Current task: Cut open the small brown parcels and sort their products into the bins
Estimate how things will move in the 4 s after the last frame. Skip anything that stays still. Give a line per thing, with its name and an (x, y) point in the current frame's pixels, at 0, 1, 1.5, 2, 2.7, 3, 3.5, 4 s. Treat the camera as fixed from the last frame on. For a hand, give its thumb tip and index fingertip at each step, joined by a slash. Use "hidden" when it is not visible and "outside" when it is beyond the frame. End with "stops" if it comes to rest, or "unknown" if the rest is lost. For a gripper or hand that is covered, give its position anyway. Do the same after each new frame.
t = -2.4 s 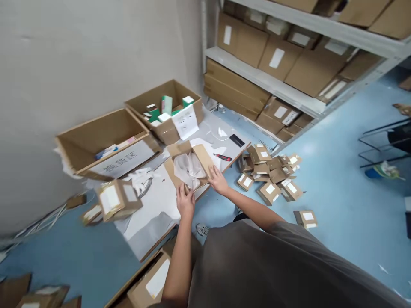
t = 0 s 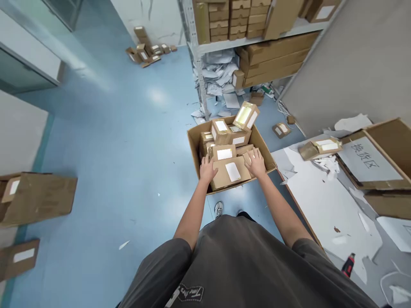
wide brown parcel with square white label: (230, 172) (221, 172) stops
small brown parcel with long white label: (224, 154) (224, 154) (217, 153) (214, 150) (214, 151) (215, 149) stops
small brown parcel with two white labels: (221, 131) (221, 131) (221, 131) (221, 131) (220, 131) (220, 132) (210, 131) (209, 140)
left hand: (217, 169)/(214, 157) (213, 178)/(202, 170) (214, 156)/(202, 148) (211, 155)/(197, 143) (210, 166)/(199, 150) (215, 149)/(209, 138) (211, 139)/(196, 129) (210, 146)/(204, 141)
right hand: (246, 163)/(248, 151) (232, 173)/(233, 164) (233, 175)/(234, 163) (235, 168)/(235, 157) (223, 138)/(231, 127) (219, 137)/(225, 129) (220, 139)/(216, 127) (223, 146)/(212, 138)

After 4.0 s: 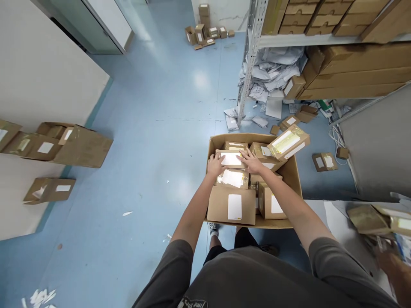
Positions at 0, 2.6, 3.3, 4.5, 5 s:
small yellow-taped parcel: (288, 143) (258, 149) (277, 168) outside outside
small brown parcel with two white labels: (231, 159) (235, 151) stops
left hand: (229, 166)/(225, 156) (247, 166)/(240, 149) (270, 188)/(264, 162) outside outside
right hand: (244, 170)/(235, 156) (271, 151)/(274, 139) (286, 182)/(297, 166) outside outside

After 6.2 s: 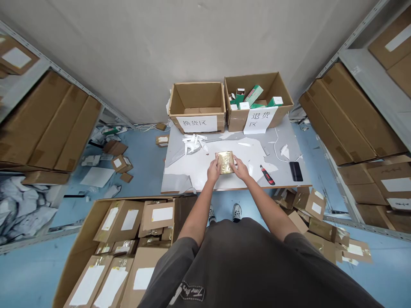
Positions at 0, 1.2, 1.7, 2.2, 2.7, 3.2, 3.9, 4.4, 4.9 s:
small yellow-taped parcel: (225, 163) (224, 163) (224, 162) (226, 164) (222, 162) (226, 172) (225, 167) stops
left hand: (220, 165)/(218, 156) (220, 163)/(219, 155) (221, 179)/(222, 169) (220, 158)/(218, 153) (220, 172)/(218, 162) (221, 162)/(219, 154) (217, 175)/(220, 166) (220, 181)/(222, 171) (220, 180)/(220, 169)

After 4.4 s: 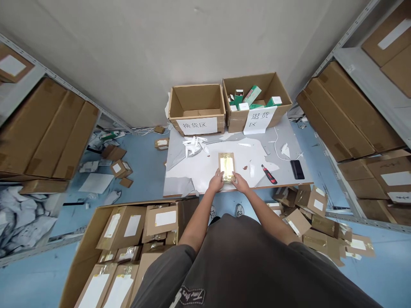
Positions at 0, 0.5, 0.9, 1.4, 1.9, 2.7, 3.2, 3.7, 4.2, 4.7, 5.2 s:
red and black utility knife: (269, 175) (267, 171) (267, 172) (267, 164) (230, 153) (225, 164) (233, 182) (236, 183) (237, 182) (247, 179) (255, 174)
left hand: (223, 183)/(225, 172) (223, 181)/(222, 170) (223, 181)/(221, 171) (230, 181)/(222, 173) (223, 174)/(218, 164) (224, 173)/(218, 158) (223, 172)/(217, 157) (223, 172)/(215, 159) (223, 172)/(214, 161) (224, 169)/(211, 162) (228, 175)/(231, 168)
right hand: (232, 181)/(231, 172) (264, 175)/(267, 166) (269, 178)/(269, 171) (266, 169)/(268, 159) (230, 157)/(230, 149) (225, 171)/(224, 161) (234, 189)/(231, 180) (237, 189)/(233, 179) (241, 190)/(235, 180) (251, 186)/(248, 176) (255, 173)/(256, 167)

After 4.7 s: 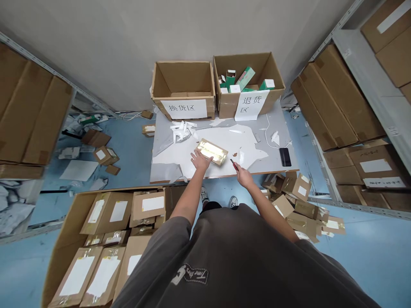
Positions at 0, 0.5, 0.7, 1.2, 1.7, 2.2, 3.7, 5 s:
red and black utility knife: (235, 166) (243, 160) (240, 161) (237, 161) (232, 160) (232, 161) (235, 163) (232, 160)
left hand: (212, 156)/(199, 149) (216, 162)/(219, 155) (218, 163)/(219, 156) (219, 165)/(221, 156) (220, 166)/(220, 157) (220, 167)/(220, 158) (219, 158)/(221, 153) (218, 159)/(221, 155)
right hand: (238, 172)/(235, 163) (243, 159)/(244, 154) (239, 159)/(240, 156) (236, 160)/(236, 158) (232, 159)/(232, 160) stops

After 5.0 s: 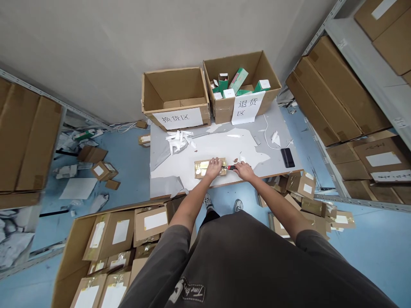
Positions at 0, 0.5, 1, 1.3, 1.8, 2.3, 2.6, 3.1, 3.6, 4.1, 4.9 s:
small yellow-taped parcel: (210, 169) (210, 169) (210, 170) (210, 169) (211, 168) (219, 171) (218, 171) (216, 169) (208, 165) stops
red and black utility knife: (233, 168) (235, 167) (234, 168) (232, 164) (242, 161) (241, 160) (245, 162) (242, 163) (233, 167) (230, 169) (231, 173)
left hand: (219, 167)/(221, 163) (219, 168)/(221, 163) (220, 168)/(221, 163) (220, 168)/(221, 163) (219, 167)/(221, 163) (218, 162)/(213, 161) (214, 168)/(215, 162) (212, 178)/(220, 171) (214, 176)/(215, 167) stops
right hand: (234, 170)/(234, 167) (235, 169)/(235, 166) (235, 169)/(235, 165) (234, 166)/(234, 163) (244, 163)/(243, 161) (241, 156)/(242, 159) (245, 157)/(245, 161) (242, 160)/(242, 163) (229, 164)/(232, 166) (231, 169)/(230, 169) (230, 171)/(230, 174)

